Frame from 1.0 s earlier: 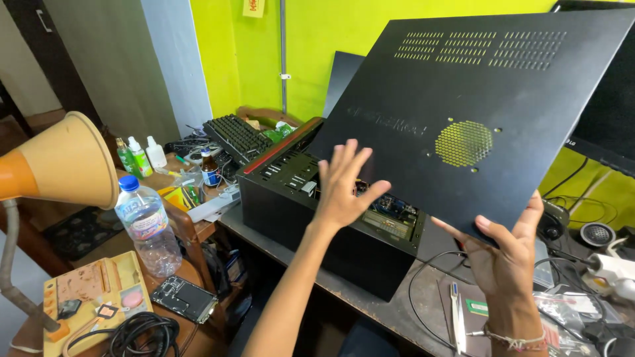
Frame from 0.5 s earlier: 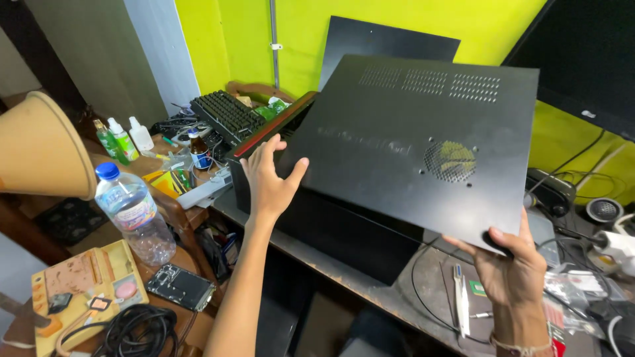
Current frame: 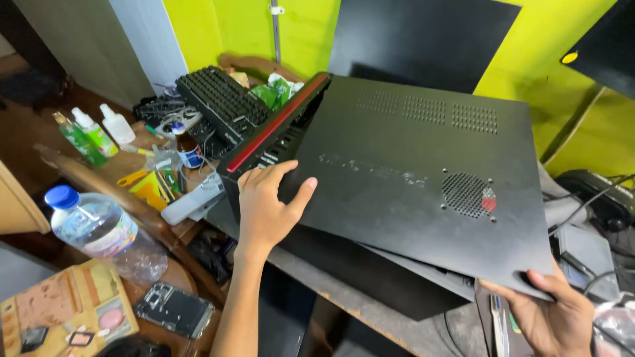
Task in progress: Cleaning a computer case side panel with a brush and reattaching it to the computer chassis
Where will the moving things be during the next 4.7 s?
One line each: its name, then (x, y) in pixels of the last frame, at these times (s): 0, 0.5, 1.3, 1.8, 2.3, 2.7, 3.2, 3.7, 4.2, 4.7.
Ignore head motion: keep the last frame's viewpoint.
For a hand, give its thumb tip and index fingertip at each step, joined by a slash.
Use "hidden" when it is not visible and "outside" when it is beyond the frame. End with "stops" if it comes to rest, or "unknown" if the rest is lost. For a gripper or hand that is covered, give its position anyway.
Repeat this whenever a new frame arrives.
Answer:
black vented computer case side panel: (417, 178) (425, 202) (404, 176) (399, 175) (388, 172) (385, 175) (384, 170) (379, 171) (373, 174) (373, 176)
left hand: (312, 182)/(299, 168) (313, 195)/(305, 181) (289, 167)/(297, 157) (280, 160)/(287, 153) (294, 144)/(276, 149) (295, 138)/(276, 147) (293, 137)/(277, 142) (297, 133)/(262, 124) (291, 133)/(261, 127) (311, 132)/(261, 122)
right hand: (530, 275)/(522, 234) (532, 287)/(519, 244) (494, 268)/(494, 235) (494, 254)/(519, 268) (435, 130)/(444, 125) (415, 114)/(420, 103) (416, 111)/(425, 103) (412, 110)/(423, 102) (405, 110)/(422, 102) (352, 100)/(359, 81)

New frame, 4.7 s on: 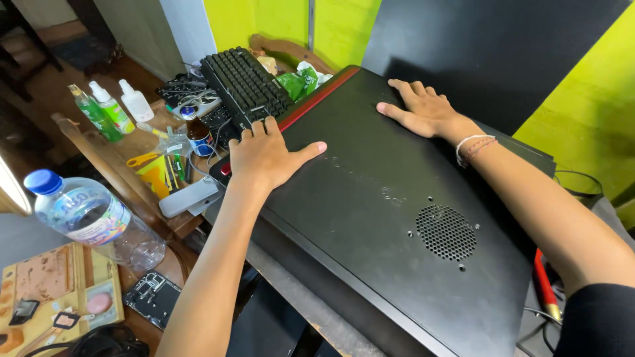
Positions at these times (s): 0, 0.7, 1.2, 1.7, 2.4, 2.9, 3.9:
black vented computer case side panel: (392, 198) (391, 197) (391, 192) (388, 191) (401, 184) (399, 187) (425, 231)
left hand: (321, 141)/(267, 121) (318, 140)/(267, 124) (327, 150)/(294, 125) outside/(526, 312) outside/(504, 346) outside outside
right hand: (380, 105)/(392, 82) (373, 101)/(407, 92) (375, 97)/(409, 92) (401, 108)/(419, 93) (544, 139)/(524, 142) (536, 143)/(523, 147) outside

